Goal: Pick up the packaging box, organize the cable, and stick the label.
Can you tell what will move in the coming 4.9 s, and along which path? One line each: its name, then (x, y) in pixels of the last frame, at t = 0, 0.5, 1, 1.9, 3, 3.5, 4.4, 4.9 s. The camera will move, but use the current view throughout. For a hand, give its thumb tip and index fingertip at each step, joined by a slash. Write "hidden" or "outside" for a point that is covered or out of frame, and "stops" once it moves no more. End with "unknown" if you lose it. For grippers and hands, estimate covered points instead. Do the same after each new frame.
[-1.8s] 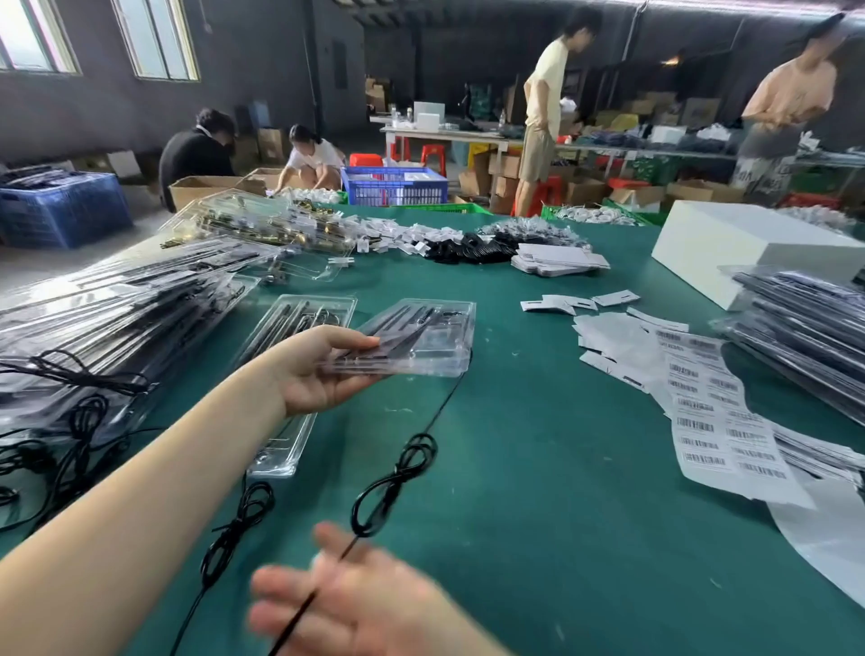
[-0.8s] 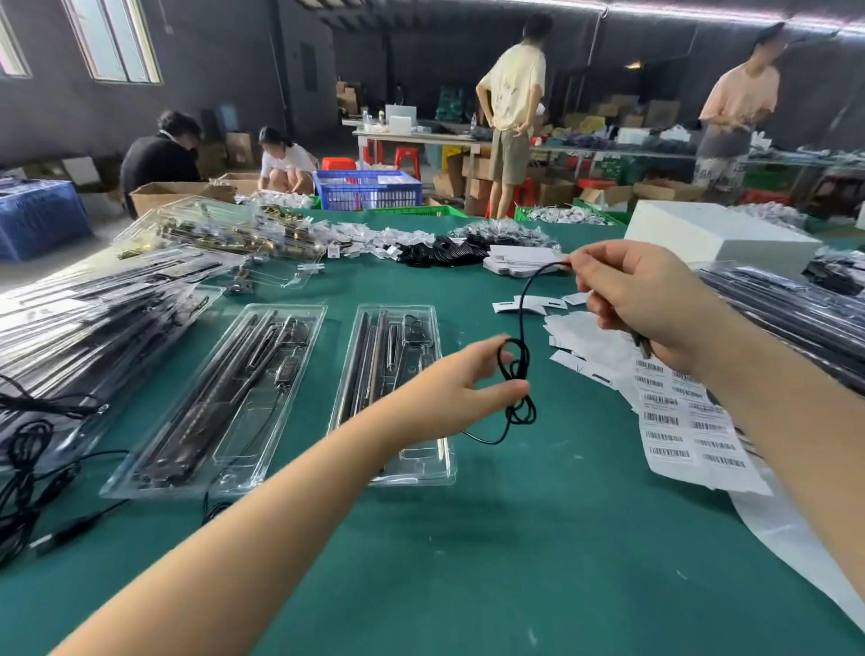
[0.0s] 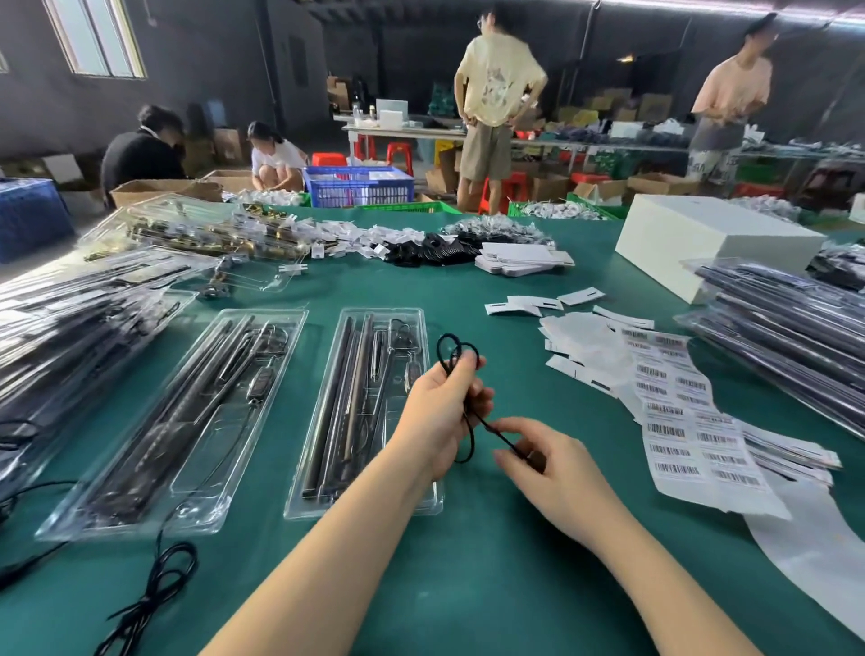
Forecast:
black USB cable: (461, 392) (538, 413) (484, 385) (534, 407) (467, 405) (521, 389) (466, 403) (470, 402)
left hand: (473, 350)/(484, 363) (553, 426)/(538, 442) (507, 367)/(506, 384) (535, 443)/(536, 385) (455, 399)/(472, 379) (467, 422)/(466, 406) (436, 397)/(444, 391) (446, 402)/(461, 378)
right hand: (493, 450)/(484, 430) (562, 405)/(575, 390) (509, 429)/(498, 396) (530, 405)/(512, 423) (471, 383)/(467, 409) (528, 370)/(508, 384) (469, 392)/(468, 419) (476, 387)/(474, 418)

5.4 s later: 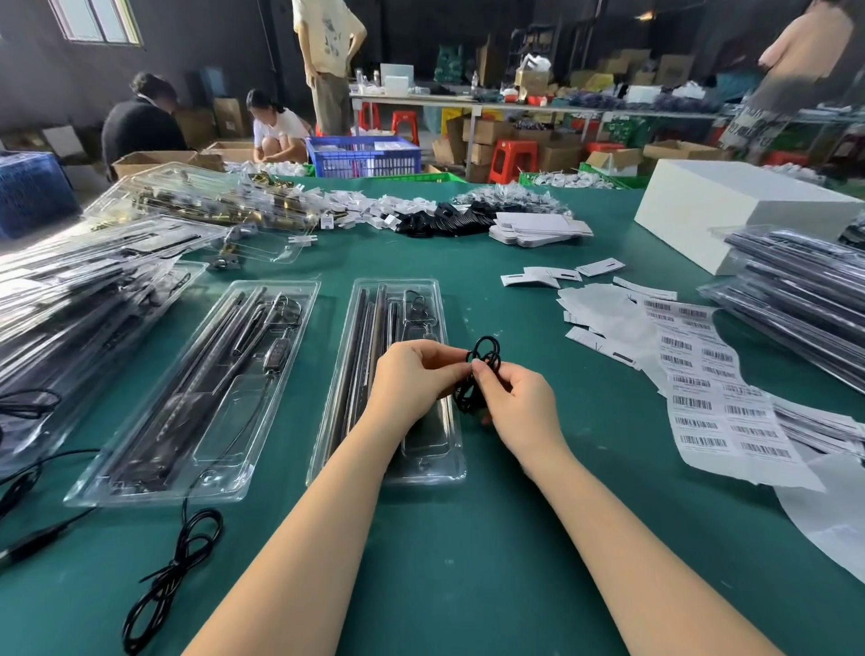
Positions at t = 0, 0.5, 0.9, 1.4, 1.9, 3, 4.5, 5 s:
clear blister pack with black lamp: (383, 363) (383, 363) (383, 363) (382, 374) (373, 379) (373, 380) hidden hidden
black USB cable: (477, 376) (483, 376) (482, 376) (469, 387) (434, 432) (430, 416) (425, 407) (425, 407)
left hand: (473, 365)/(468, 356) (459, 376)/(473, 353) (458, 473)/(425, 450) (414, 424)/(409, 418) (410, 425)/(405, 424) (435, 453)/(414, 444) unknown
right hand: (474, 359)/(476, 392) (473, 363)/(466, 381) (476, 358)/(467, 379) (454, 370)/(456, 394) (425, 390)/(446, 425) (432, 418)/(439, 409) unknown

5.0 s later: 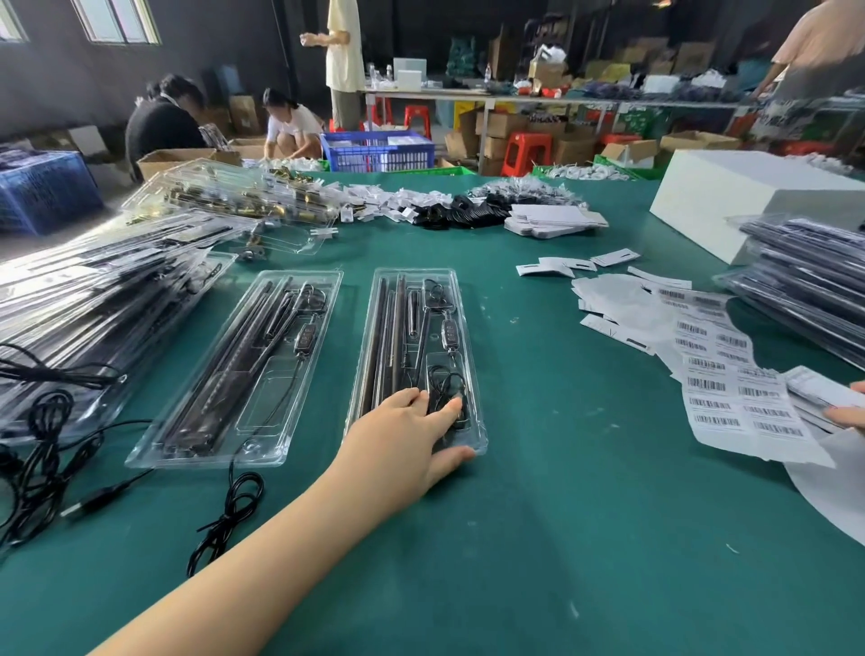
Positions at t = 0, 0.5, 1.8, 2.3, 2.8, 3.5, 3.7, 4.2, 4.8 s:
white product card: hidden hidden (514, 415) (479, 390) (466, 383) (447, 379) (444, 377) (442, 379) (448, 387)

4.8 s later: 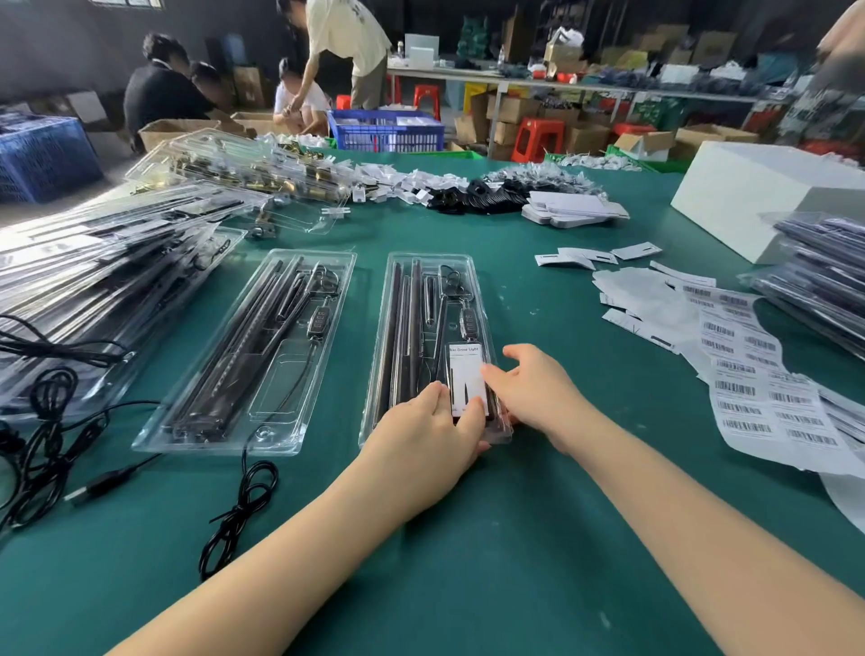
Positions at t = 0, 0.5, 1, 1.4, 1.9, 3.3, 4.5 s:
clear blister pack with black lamp: (432, 344) (477, 335) (489, 314) (432, 295) (431, 291) (505, 333) (603, 240)
white product card: (468, 377) (511, 368) (534, 354) (496, 319) (502, 315) (544, 380) (653, 280)
left hand: (474, 441)/(454, 409) (486, 384)/(450, 335) (501, 345)/(477, 333) (463, 323)/(434, 319) (469, 323)/(440, 319) (511, 365)/(489, 350) (462, 318)/(470, 315)
right hand: (483, 366)/(484, 369) (518, 332)/(503, 355) (539, 311)/(522, 325) (534, 368)/(536, 366) (541, 368)/(542, 359) (562, 291)/(569, 329) (604, 154)/(590, 173)

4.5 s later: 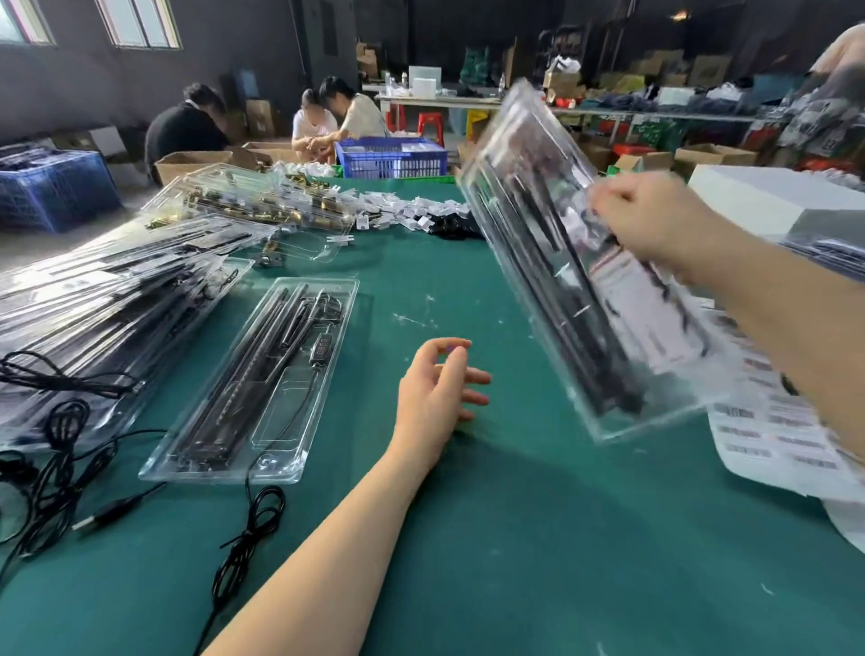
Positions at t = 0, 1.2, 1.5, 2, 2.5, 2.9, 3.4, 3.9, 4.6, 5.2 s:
clear blister pack with black lamp: (595, 271) (517, 394) (517, 398) (511, 396) (509, 399) (509, 399) (509, 399) (509, 399) (497, 394) (537, 388)
sheet of barcode labels: (764, 426) (765, 402) (762, 405) (708, 366) (708, 381) (731, 372) (748, 358) (713, 384) stops
small barcode sticker: hidden hidden hidden hidden hidden hidden (696, 360) (669, 354) (421, 353) (438, 344)
left hand: (460, 347)/(468, 344) (533, 405)/(533, 381) (537, 408)/(531, 379) (531, 399)/(539, 387) (624, 360)/(632, 334) (656, 361)/(664, 330) (712, 377)/(712, 377) (669, 340)/(670, 349) (421, 357)/(414, 364) (447, 386)/(416, 341)
right hand: (592, 189)/(580, 206) (736, 459)/(801, 427) (733, 452)/(829, 435) (727, 343)/(724, 342) (650, 417)/(675, 359) (691, 379)/(701, 363) (674, 395)/(680, 394) (664, 395)/(679, 402) (589, 367)/(587, 368) (457, 338)/(461, 360)

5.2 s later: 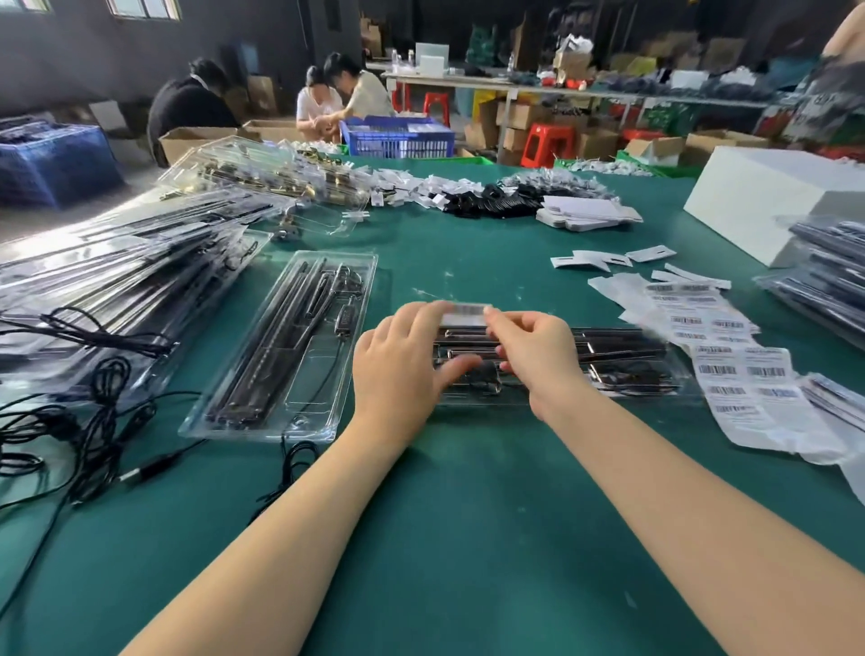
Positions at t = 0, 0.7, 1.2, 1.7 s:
small barcode sticker: (464, 312) (485, 362) (488, 370) (490, 371)
left hand: (473, 353)/(442, 310) (476, 376)/(460, 344) (474, 376)/(470, 353) (483, 381)/(503, 360)
right hand: (483, 306)/(486, 329) (503, 348)/(508, 364) (483, 391)/(477, 363) (649, 349)/(689, 349)

